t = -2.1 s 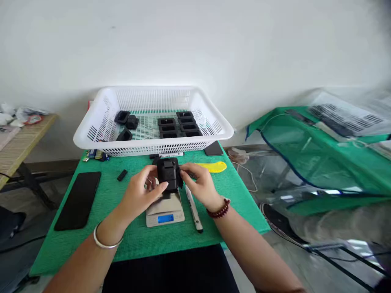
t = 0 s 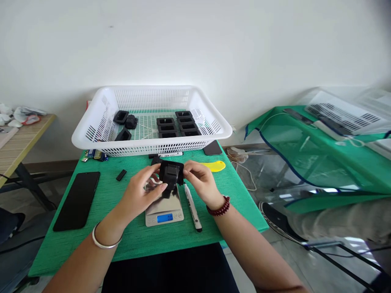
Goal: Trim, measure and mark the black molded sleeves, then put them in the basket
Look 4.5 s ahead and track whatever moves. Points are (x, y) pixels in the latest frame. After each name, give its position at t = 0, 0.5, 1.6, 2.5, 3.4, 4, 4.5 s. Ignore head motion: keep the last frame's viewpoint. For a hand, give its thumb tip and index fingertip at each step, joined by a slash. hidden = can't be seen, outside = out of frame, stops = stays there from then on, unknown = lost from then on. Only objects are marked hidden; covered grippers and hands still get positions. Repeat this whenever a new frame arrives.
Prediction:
left hand: (165, 184)/(165, 165) (164, 185)/(165, 165) (168, 186)/(162, 180) (165, 183)/(163, 173) (163, 184)/(164, 171) (170, 187)/(169, 174) (163, 182)/(163, 169)
right hand: (183, 171)/(184, 179) (183, 171)/(184, 178) (179, 176)/(177, 178) (176, 175)/(176, 175) (180, 173)/(179, 174) (180, 177)/(175, 178) (185, 170)/(182, 174)

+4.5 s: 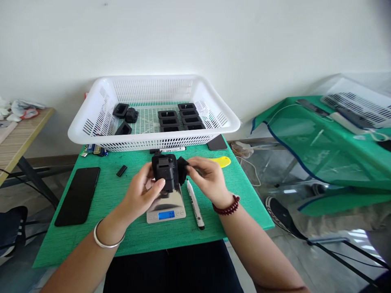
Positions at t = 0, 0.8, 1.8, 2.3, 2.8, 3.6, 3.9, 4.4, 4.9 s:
black molded sleeve: (164, 173) (166, 175) (163, 186) (167, 191) (158, 181) (160, 188) (156, 180) (159, 184) (159, 185)
small black abrasive sheet: (182, 170) (182, 170) (176, 177) (170, 173) (181, 174) (174, 176) (175, 184) (178, 178) (177, 180)
left hand: (163, 179)/(164, 166) (167, 184)/(169, 168) (173, 193)/(163, 182) (175, 198)/(165, 190) (162, 187)/(156, 176) (169, 194)/(160, 185) (155, 181)/(150, 171) (164, 189)/(157, 177) (167, 191)/(160, 177)
right hand: (187, 166)/(184, 170) (185, 166)/(185, 169) (180, 179)/(176, 179) (176, 175)/(174, 175) (183, 172)/(181, 171) (177, 178)/(175, 178) (176, 180)/(174, 181) (178, 175)/(177, 175) (177, 179)/(176, 178)

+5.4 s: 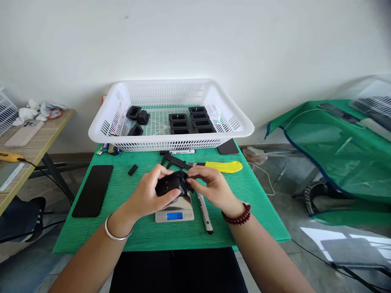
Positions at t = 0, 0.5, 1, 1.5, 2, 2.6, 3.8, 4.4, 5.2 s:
left hand: (179, 191)/(171, 178) (178, 192)/(171, 181) (179, 192)/(172, 180) (180, 191)/(173, 180) (180, 191)/(174, 180) (180, 191)/(174, 180) (180, 194)/(169, 186) (172, 185)/(164, 177) (172, 192)/(162, 183)
right hand: (188, 179)/(186, 179) (187, 180)/(187, 181) (187, 179)/(186, 181) (187, 179)/(186, 181) (187, 179)/(185, 181) (187, 179)/(185, 180) (185, 180)/(185, 183) (182, 183)/(180, 184) (186, 184)/(185, 181)

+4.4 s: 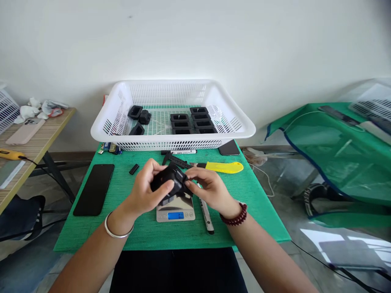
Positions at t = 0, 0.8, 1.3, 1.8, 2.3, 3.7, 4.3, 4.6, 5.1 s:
black molded sleeve: (169, 181) (169, 186) (170, 190) (171, 184) (163, 176) (159, 162) (164, 172) stops
small black abrasive sheet: (186, 185) (187, 183) (184, 186) (197, 167) (202, 157) stops
white marker pen: (205, 210) (205, 210) (205, 210) (205, 210) (205, 210) (210, 180) (210, 195) (203, 195) (205, 188)
left hand: (174, 185)/(167, 177) (175, 192)/(164, 182) (179, 197)/(168, 188) (175, 185)/(174, 173) (160, 167)/(160, 161) (155, 161)/(151, 151) (165, 169)/(157, 157) (167, 172)/(161, 160) (164, 169)/(159, 159)
right hand: (184, 183)/(182, 183) (189, 183)/(187, 180) (185, 186)/(184, 186) (202, 162)/(201, 163) (201, 161)/(207, 175) (204, 179)/(204, 177) (197, 189)/(188, 181) (189, 189)/(190, 181) (191, 181)/(191, 174)

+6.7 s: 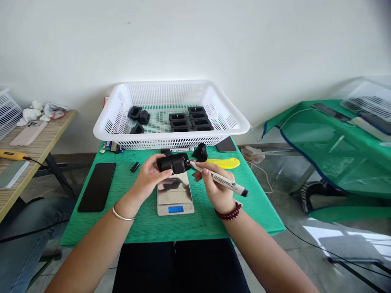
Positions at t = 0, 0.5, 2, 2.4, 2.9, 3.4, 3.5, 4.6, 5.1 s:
black molded sleeve: (173, 163) (173, 161) (171, 163) (170, 165) (180, 173) (175, 163) (175, 163) (183, 177) (201, 95)
white marker pen: (218, 178) (208, 172) (215, 177) (201, 175) (213, 170) (222, 180) (221, 179) (196, 198) (196, 198)
left hand: (171, 172)/(166, 159) (173, 169)/(166, 160) (171, 172)/(165, 159) (174, 179)/(169, 158) (179, 180)/(174, 165) (174, 171)/(167, 158) (174, 172)/(168, 158) (183, 189)/(183, 168) (196, 101)/(209, 70)
right hand: (201, 170)/(196, 166) (192, 169)/(195, 166) (201, 168)/(192, 168) (187, 173)/(188, 170) (200, 167)/(206, 164) (214, 169)/(201, 170) (212, 169)/(199, 170) (214, 184)/(203, 167) (220, 91)/(197, 96)

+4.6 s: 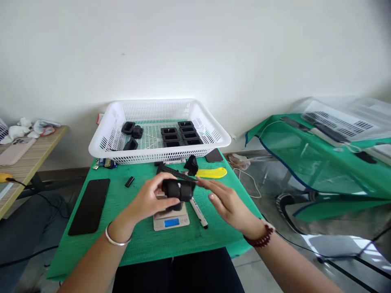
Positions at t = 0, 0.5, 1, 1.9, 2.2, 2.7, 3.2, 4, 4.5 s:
black molded sleeve: (178, 190) (189, 117) (168, 115) (168, 125) stops
left hand: (178, 201)/(177, 181) (185, 124)/(193, 101) (157, 128)/(161, 120) unknown
right hand: (205, 195)/(194, 179) (203, 117)/(185, 119) (173, 122)/(170, 116) (171, 128)/(168, 123) (171, 127)/(169, 121) (173, 127)/(169, 120) (176, 129)/(170, 121) (173, 127)/(168, 121) (169, 117)/(168, 110)

